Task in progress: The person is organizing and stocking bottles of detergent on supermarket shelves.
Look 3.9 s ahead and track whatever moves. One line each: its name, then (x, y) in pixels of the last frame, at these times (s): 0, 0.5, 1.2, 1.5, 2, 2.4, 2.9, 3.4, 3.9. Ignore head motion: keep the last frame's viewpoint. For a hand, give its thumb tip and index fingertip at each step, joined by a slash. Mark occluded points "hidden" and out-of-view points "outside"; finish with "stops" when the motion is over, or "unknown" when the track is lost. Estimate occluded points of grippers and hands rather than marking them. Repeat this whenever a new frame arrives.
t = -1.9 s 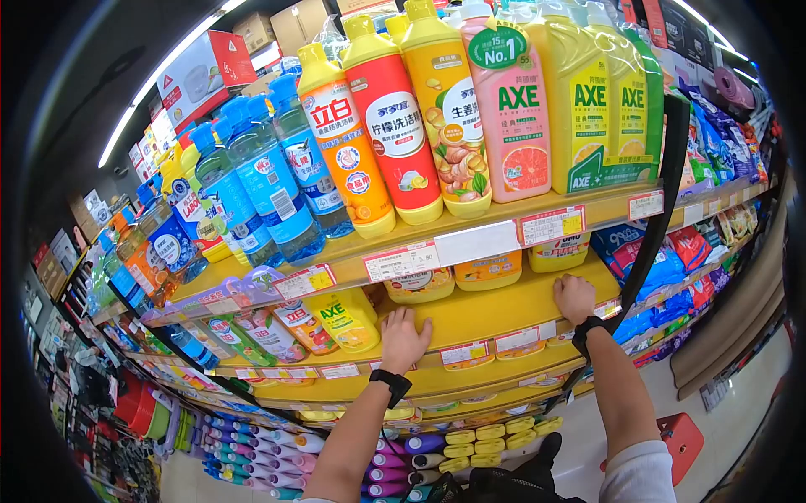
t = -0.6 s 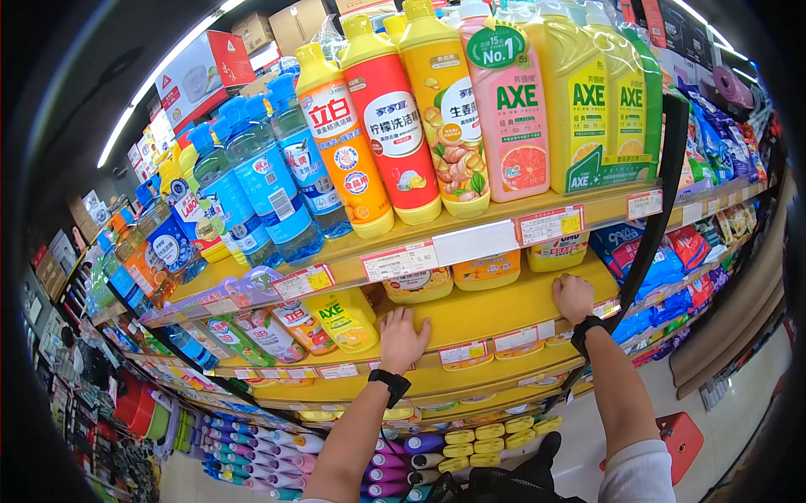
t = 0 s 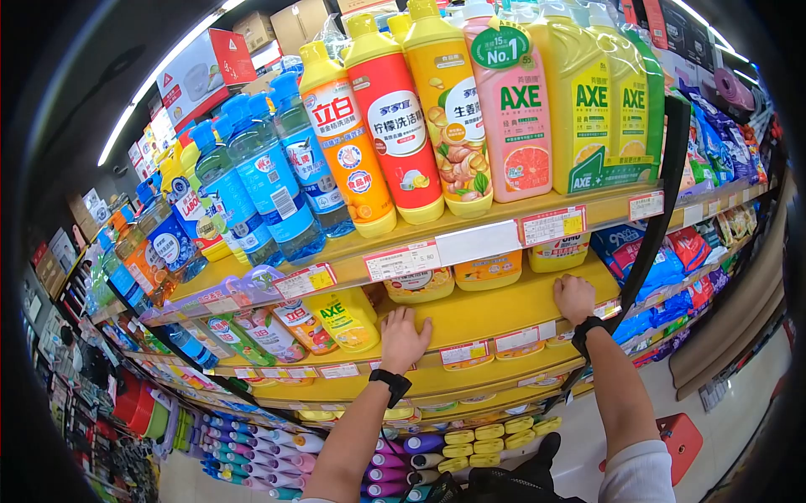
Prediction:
yellow lemon detergent jug with red and white label: (419, 284) (419, 284) (419, 284) (419, 284) (419, 284) (419, 284) (419, 284) (419, 284) (444, 282)

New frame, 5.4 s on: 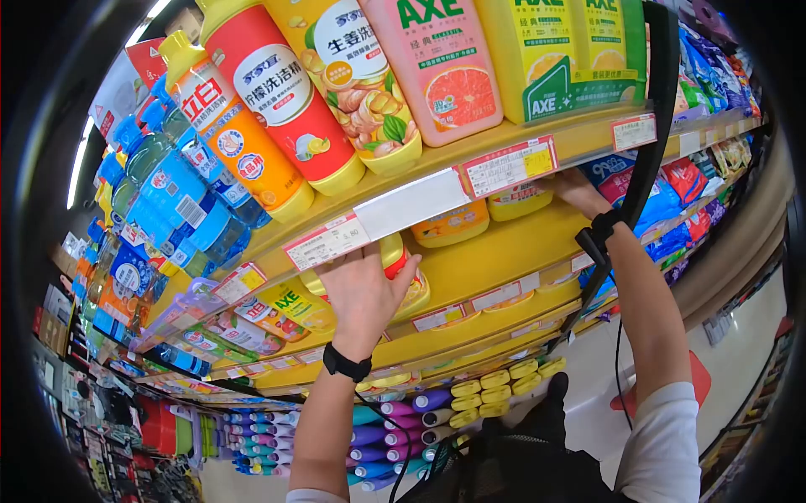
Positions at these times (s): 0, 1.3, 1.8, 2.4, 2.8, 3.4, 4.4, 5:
yellow lemon detergent jug with red and white label: (388, 277) (531, 214) (532, 202) (532, 192) stops
yellow OMO detergent jug: (520, 200) (457, 222) stops
left hand: (410, 256)/(373, 218) (588, 185)/(565, 151) (575, 153)/(561, 145) (544, 220)/(521, 195) (443, 268)/(426, 269) stops
right hand: (534, 183)/(543, 151) (557, 255)/(567, 205) (549, 203)/(561, 170) (556, 215)/(562, 212) (542, 218)/(554, 226) stops

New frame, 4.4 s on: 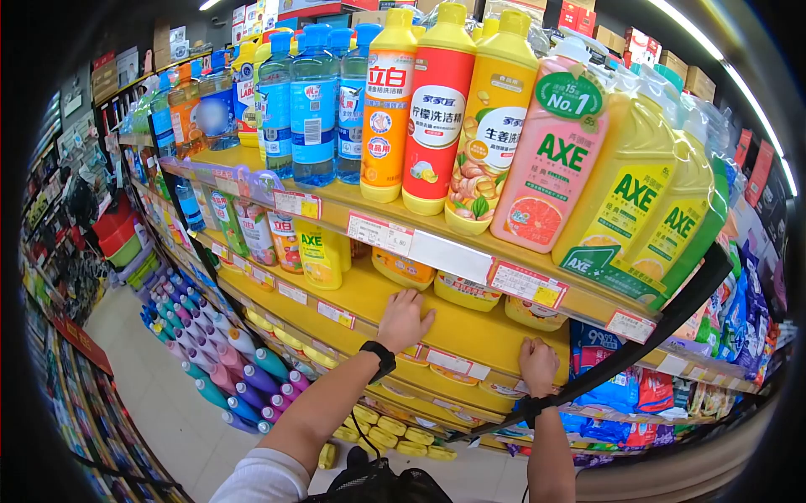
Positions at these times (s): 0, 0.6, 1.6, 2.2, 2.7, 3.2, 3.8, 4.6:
left hand: (432, 313)/(421, 302) (432, 313)/(421, 302) (432, 313)/(421, 301) (432, 313)/(421, 301) (432, 313)/(421, 302) (432, 313)/(423, 297) (432, 314)/(430, 285) (429, 269)/(426, 245)

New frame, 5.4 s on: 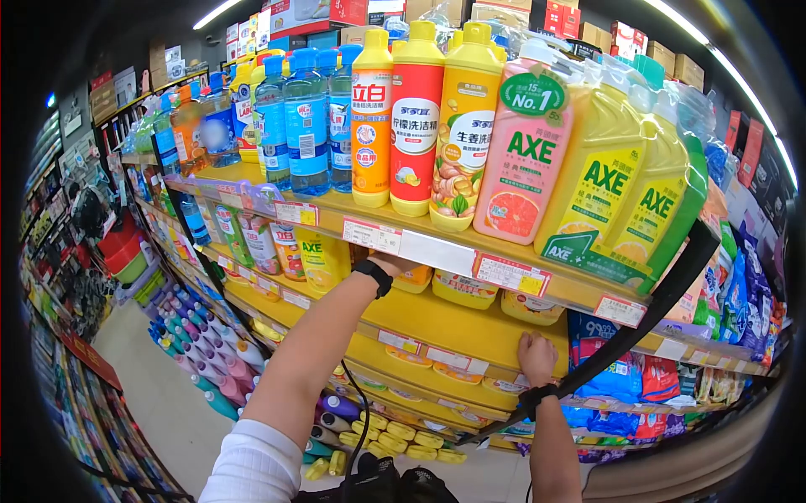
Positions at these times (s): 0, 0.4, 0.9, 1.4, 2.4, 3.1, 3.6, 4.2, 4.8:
yellow lemon detergent jug with red and white label: (533, 307) (533, 307) (529, 303) (507, 296) (473, 290) stops
detergent jug with orange label: (408, 277) (400, 293) (400, 291) (401, 291) (434, 302) (541, 319) (519, 305) (536, 307) (536, 307)
left hand: (441, 251)/(432, 228) (424, 276)/(422, 239) (422, 280)/(422, 241) (424, 280)/(425, 241) (460, 294)/(463, 258) (590, 329)/(592, 301) (590, 298)/(587, 289) (457, 329)/(454, 300) (385, 330)/(382, 308)
right hand: (526, 334)/(529, 345) (526, 335)/(530, 344) (546, 305)/(561, 291) (525, 304)/(540, 288) (485, 344)/(511, 321) (546, 350)/(575, 328) (544, 320)/(561, 305) (531, 338)/(549, 326) (520, 336)/(537, 327)

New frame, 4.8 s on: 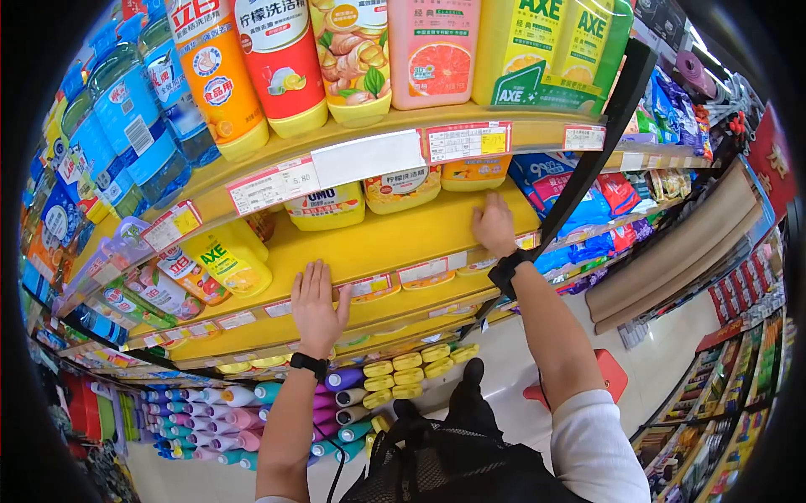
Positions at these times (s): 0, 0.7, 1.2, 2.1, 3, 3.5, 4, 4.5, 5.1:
yellow OMO detergent jug: (325, 206) (325, 206) (325, 206) (325, 206) (325, 206) (341, 206) (334, 208) (331, 214) (326, 239)
left hand: (344, 286)/(325, 266) (347, 285)/(326, 266) (348, 286)/(326, 267) (348, 285)/(327, 268) (351, 282)/(327, 264) (351, 200)/(331, 176) (350, 169)/(343, 140) (353, 168)/(347, 141) (355, 220)/(323, 176)
right hand: (474, 209)/(486, 193) (465, 205)/(470, 208) (464, 206)/(471, 212) (465, 207)/(472, 213) (465, 207)/(473, 213) (466, 207)/(472, 212) (466, 207)/(472, 212) (466, 207)/(472, 212) (480, 167)/(496, 142)

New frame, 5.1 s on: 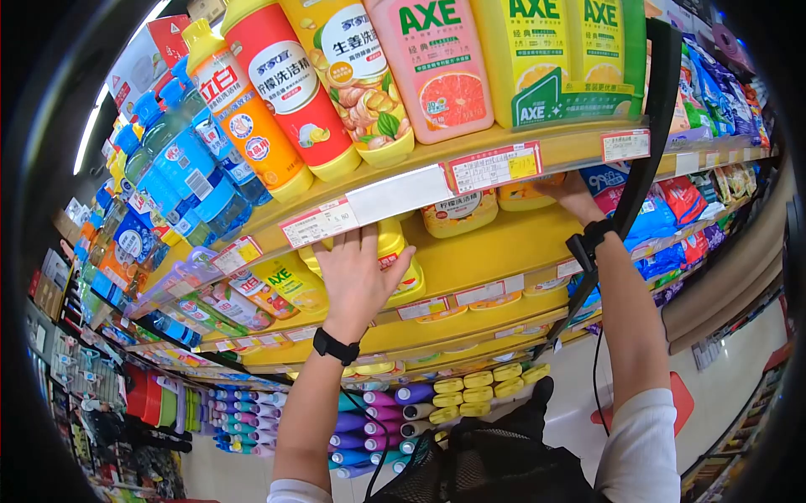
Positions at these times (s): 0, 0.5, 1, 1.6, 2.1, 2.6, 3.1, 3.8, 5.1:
detergent jug with orange label: (529, 192) (493, 205) (459, 213) (465, 212) stops
yellow OMO detergent jug: (382, 264) (382, 262) (390, 261) (542, 209) (530, 191) stops
left hand: (403, 248)/(369, 210) (403, 247)/(370, 208) (412, 242)/(374, 210) (589, 195)/(565, 165) (573, 158)/(564, 148) (472, 252)/(454, 254) (453, 272)/(443, 265) (454, 277)/(441, 266) unknown
right hand: (535, 185)/(550, 157) (499, 195)/(512, 164) (470, 222)/(494, 180) (552, 239)/(566, 203) (543, 207)/(554, 184) (547, 228)/(554, 224) (548, 227)/(555, 229) stops

